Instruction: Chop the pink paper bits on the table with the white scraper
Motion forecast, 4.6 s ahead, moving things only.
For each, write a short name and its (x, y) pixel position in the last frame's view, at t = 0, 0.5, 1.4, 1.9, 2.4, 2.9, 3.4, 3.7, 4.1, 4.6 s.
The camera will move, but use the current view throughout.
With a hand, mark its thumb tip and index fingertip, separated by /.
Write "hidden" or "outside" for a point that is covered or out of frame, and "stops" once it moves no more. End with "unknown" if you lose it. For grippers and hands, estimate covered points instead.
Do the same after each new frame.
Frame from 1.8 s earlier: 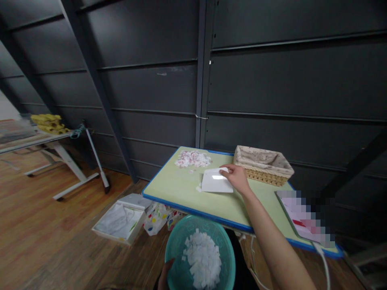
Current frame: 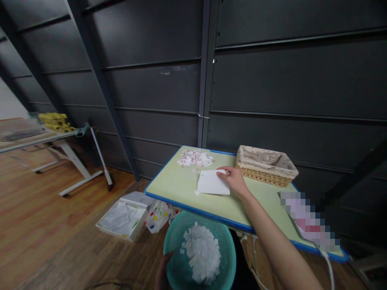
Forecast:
white plastic scraper: (213, 183) (211, 190) (217, 170) (276, 176) (248, 174) (215, 175) (213, 177) (215, 177) (213, 180) (211, 186)
teal plastic basket of white paper bits: (200, 251) (195, 247) stops
small white paper piece: hidden hidden (203, 183) (203, 183) (203, 183) (203, 185) (199, 189) (199, 189) (198, 196) (196, 203)
left hand: (171, 248)/(179, 241) (170, 238)/(173, 229) (176, 237)/(175, 228) unknown
right hand: (218, 174)/(216, 172) (216, 178)/(213, 175) (226, 165)/(224, 168) (291, 175)/(289, 176) (261, 168)/(260, 168) (219, 165)/(217, 164) (220, 166)/(217, 166) (220, 166)/(218, 166) (216, 170)/(215, 169) (213, 174)/(213, 173)

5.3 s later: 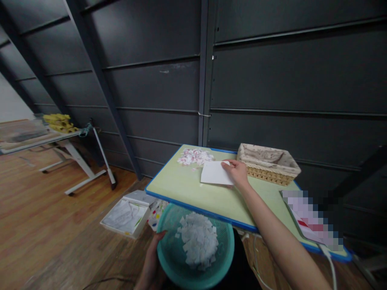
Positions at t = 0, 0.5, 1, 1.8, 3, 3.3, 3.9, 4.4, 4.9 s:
white plastic scraper: (216, 173) (205, 190) (210, 165) (209, 169) (208, 178) (202, 188) (210, 166) stops
small white paper piece: hidden hidden hidden (198, 175) (195, 193) (192, 208) hidden hidden hidden
right hand: (223, 164)/(222, 164) (209, 177)/(206, 175) (217, 161)/(216, 158) (215, 160)/(213, 158) (210, 168)/(209, 167) (204, 175)/(202, 173) (216, 158)/(215, 156) stops

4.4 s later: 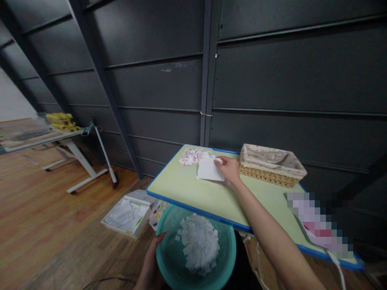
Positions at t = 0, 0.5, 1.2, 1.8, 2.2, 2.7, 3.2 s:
white plastic scraper: (210, 170) (212, 169) (210, 176) (207, 187) (209, 167) (211, 170) (215, 171)
right hand: (216, 160)/(215, 159) (218, 160)/(216, 159) (214, 165)/(212, 164) (207, 175)/(206, 174) (214, 160)/(215, 158) (215, 162)/(215, 161) (219, 162)/(217, 161)

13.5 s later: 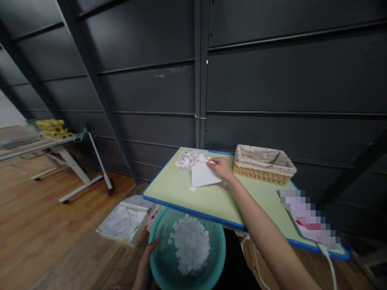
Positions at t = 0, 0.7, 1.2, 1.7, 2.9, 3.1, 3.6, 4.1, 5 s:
white plastic scraper: (205, 175) (206, 176) (206, 176) (206, 170) (219, 164) (219, 164) (211, 166) (212, 172) (208, 174)
left hand: (163, 242)/(167, 235) (162, 241)/(166, 236) (163, 242)/(166, 237) (162, 242)/(165, 236) (163, 243)/(166, 236) (163, 243)/(168, 237) (163, 244)/(164, 241) (162, 245)/(163, 243) (162, 245)/(166, 236)
right hand: (208, 164)/(206, 165) (209, 165)/(206, 166) (208, 164)/(206, 166) (211, 160)/(209, 161) (227, 155)/(226, 155) (226, 156)/(225, 157) (217, 158)/(216, 158) (216, 161)/(214, 162) (212, 163)/(211, 164)

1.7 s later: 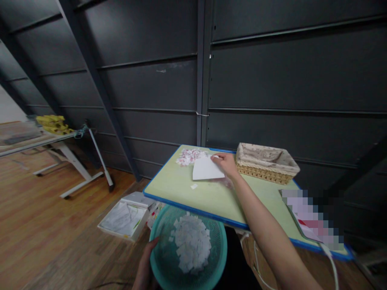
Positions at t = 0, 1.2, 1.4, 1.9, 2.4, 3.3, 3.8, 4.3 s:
white plastic scraper: (207, 168) (220, 162) (220, 162) (212, 164) (213, 170) (209, 172) (219, 176) (214, 175)
small white paper piece: hidden hidden hidden hidden (199, 182) (200, 187) (200, 187) (202, 190)
left hand: (163, 238)/(166, 233) (164, 240)/(167, 233) (163, 240)/(168, 234) (164, 241)/(165, 238) (162, 241)/(163, 240) (163, 242)/(166, 233) unknown
right hand: (213, 158)/(210, 159) (229, 153)/(228, 153) (228, 154)/(226, 155) (219, 156)/(218, 156) (217, 159)/(215, 160) (213, 161)/(212, 162) (218, 164)/(218, 167) (217, 165)/(216, 167)

